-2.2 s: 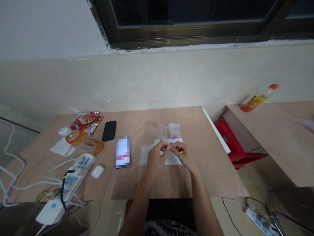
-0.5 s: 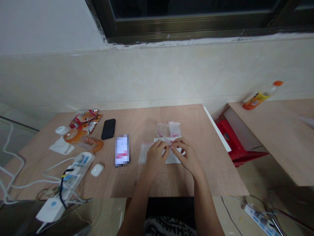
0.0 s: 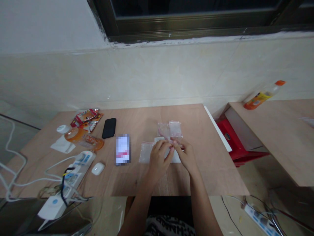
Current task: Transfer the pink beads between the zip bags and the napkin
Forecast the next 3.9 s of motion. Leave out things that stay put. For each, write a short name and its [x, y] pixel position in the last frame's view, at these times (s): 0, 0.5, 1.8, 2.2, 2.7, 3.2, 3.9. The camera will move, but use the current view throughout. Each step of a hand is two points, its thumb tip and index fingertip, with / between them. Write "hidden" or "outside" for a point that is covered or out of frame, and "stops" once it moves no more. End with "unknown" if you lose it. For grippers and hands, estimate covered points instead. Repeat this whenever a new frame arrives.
clear zip bag with pink beads: [170, 141] [175, 141] [168, 145] [165, 147] [162, 144] [148, 138] [146, 150]
left hand: [171, 148]/[172, 147] [157, 142]/[161, 142] [162, 146]/[163, 144] [162, 150]/[162, 148] [161, 149]/[162, 150] [147, 148]/[146, 147] [144, 162]/[143, 159]
right hand: [173, 142]/[169, 140] [183, 137]/[174, 141] [174, 142]/[171, 146] [172, 142]/[171, 151] [169, 141]/[168, 149] [183, 138]/[181, 146] [183, 133]/[180, 141]

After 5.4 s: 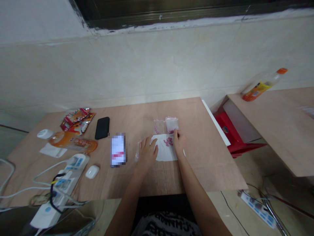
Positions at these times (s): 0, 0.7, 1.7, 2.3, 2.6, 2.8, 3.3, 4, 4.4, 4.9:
clear zip bag with pink beads: [159, 127] [159, 127] [159, 127] [155, 137] [155, 138] [158, 139] [162, 143] [162, 146] stops
left hand: [156, 146]/[157, 140] [166, 138]/[163, 132] [165, 134]/[163, 130] [150, 136]/[145, 130] [147, 137]/[142, 130] [155, 141]/[152, 139] [162, 145]/[165, 146] [160, 146]/[161, 150] [159, 146]/[160, 146] [157, 144]/[159, 142]
right hand: [176, 130]/[172, 135] [176, 130]/[172, 134] [178, 130]/[173, 134] [172, 135]/[168, 136] [165, 143]/[163, 145] [165, 144]/[164, 146] [163, 148]/[164, 150] [164, 147]/[166, 153] [168, 147]/[168, 148] [174, 144]/[174, 146]

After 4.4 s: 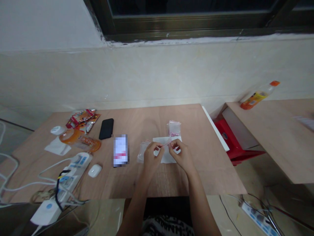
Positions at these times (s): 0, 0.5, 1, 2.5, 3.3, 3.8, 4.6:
clear zip bag with pink beads: [165, 147] [166, 148] [163, 146] [162, 147] [147, 149] stops
left hand: [162, 147]/[162, 147] [160, 145]/[161, 144] [157, 143]/[157, 145] [157, 150]/[154, 141] [148, 164]/[145, 158] [131, 148]/[120, 142] [130, 143]/[118, 136]
right hand: [170, 148]/[170, 149] [176, 145]/[176, 147] [171, 142]/[169, 148] [175, 141]/[176, 150] [185, 132]/[182, 141] [180, 131]/[175, 138] [179, 131]/[176, 137]

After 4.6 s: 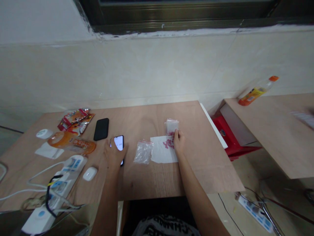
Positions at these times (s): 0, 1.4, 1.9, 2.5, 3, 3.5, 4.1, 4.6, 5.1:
clear zip bag with pink beads: [172, 127] [173, 126] [153, 132] [152, 142] [153, 146] [155, 147] [156, 146] [156, 143] [156, 146]
left hand: [126, 143]/[114, 136] [174, 131]/[175, 132] [143, 131]/[145, 132] [146, 140]/[145, 139] [155, 146]/[154, 144] [159, 146]/[161, 145] [157, 145]/[159, 148] stops
right hand: [177, 130]/[174, 136] [184, 131]/[178, 131] [181, 129]/[175, 131] [164, 143]/[163, 149] [161, 148]/[161, 149] [160, 149]/[161, 150] [161, 147]/[161, 150] [166, 141]/[166, 142] [158, 149]/[160, 150]

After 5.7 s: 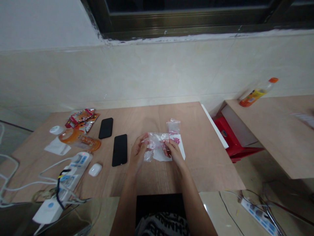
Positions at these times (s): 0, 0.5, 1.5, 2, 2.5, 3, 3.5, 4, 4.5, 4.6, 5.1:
clear zip bag with pink beads: [156, 141] [158, 144] [157, 152] [144, 149] [144, 148] [145, 146] stops
left hand: [147, 140]/[148, 134] [153, 143]/[147, 136] [156, 162]/[158, 155] [143, 156]/[142, 150] [143, 157]/[141, 152] [152, 154]/[145, 140] [154, 144]/[149, 135] [152, 142]/[148, 134] [153, 141]/[145, 134] [152, 140]/[144, 133] [161, 135]/[158, 129]
right hand: [165, 141]/[161, 144] [166, 141]/[166, 148] [167, 139]/[169, 148] [191, 130]/[187, 138] [182, 130]/[180, 138] [180, 130]/[178, 138] [181, 131]/[178, 138] [180, 131]/[178, 138] [180, 130]/[177, 138] [180, 131]/[176, 137] [179, 130]/[174, 136]

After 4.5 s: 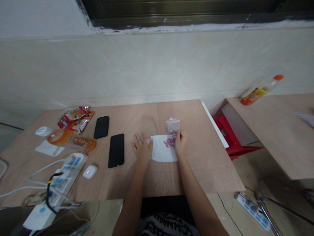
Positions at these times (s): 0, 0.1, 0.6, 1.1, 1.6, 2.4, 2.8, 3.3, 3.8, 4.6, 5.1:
clear zip bag with pink beads: [172, 127] [172, 127] [172, 127] [173, 126] [172, 128] [157, 118] [163, 139] [162, 145] [167, 145] [166, 146] [165, 148]
left hand: [151, 141]/[143, 133] [150, 140]/[142, 133] [159, 135]/[156, 128] [170, 130]/[169, 129] [168, 129]/[169, 129] [155, 123]/[154, 123] [155, 137]/[152, 138] [154, 140]/[151, 140] [168, 146]/[168, 148] [167, 150]/[168, 154] [166, 149]/[166, 154]
right hand: [179, 130]/[177, 138] [179, 130]/[176, 137] [178, 130]/[173, 136] [180, 131]/[173, 130] [180, 130]/[172, 131] [177, 129]/[172, 130] [177, 134]/[171, 135] [173, 147]/[172, 152] [166, 151]/[168, 153] [165, 153]/[167, 155] [167, 150]/[167, 157]

